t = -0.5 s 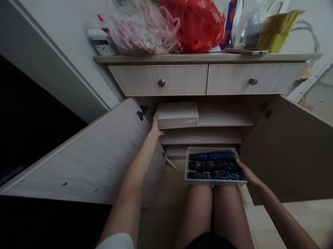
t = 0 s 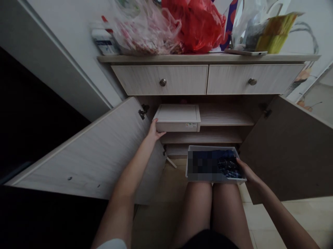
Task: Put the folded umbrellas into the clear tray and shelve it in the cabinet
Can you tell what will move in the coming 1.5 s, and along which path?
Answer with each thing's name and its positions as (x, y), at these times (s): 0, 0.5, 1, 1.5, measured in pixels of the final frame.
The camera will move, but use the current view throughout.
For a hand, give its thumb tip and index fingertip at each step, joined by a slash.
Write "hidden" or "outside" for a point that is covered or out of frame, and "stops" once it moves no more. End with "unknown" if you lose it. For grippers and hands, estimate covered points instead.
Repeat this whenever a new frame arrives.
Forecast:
white plastic drawer housing: (177, 118) (169, 123) (175, 122) (180, 124)
clear tray of folded umbrellas: (214, 165) (227, 151) (228, 127) hidden
left hand: (158, 120)/(158, 121) (146, 125)/(147, 125) (153, 124)/(154, 125) (156, 125)/(157, 127)
right hand: (235, 158)/(230, 161) (246, 150)/(239, 152) (250, 124)/(243, 126) unknown

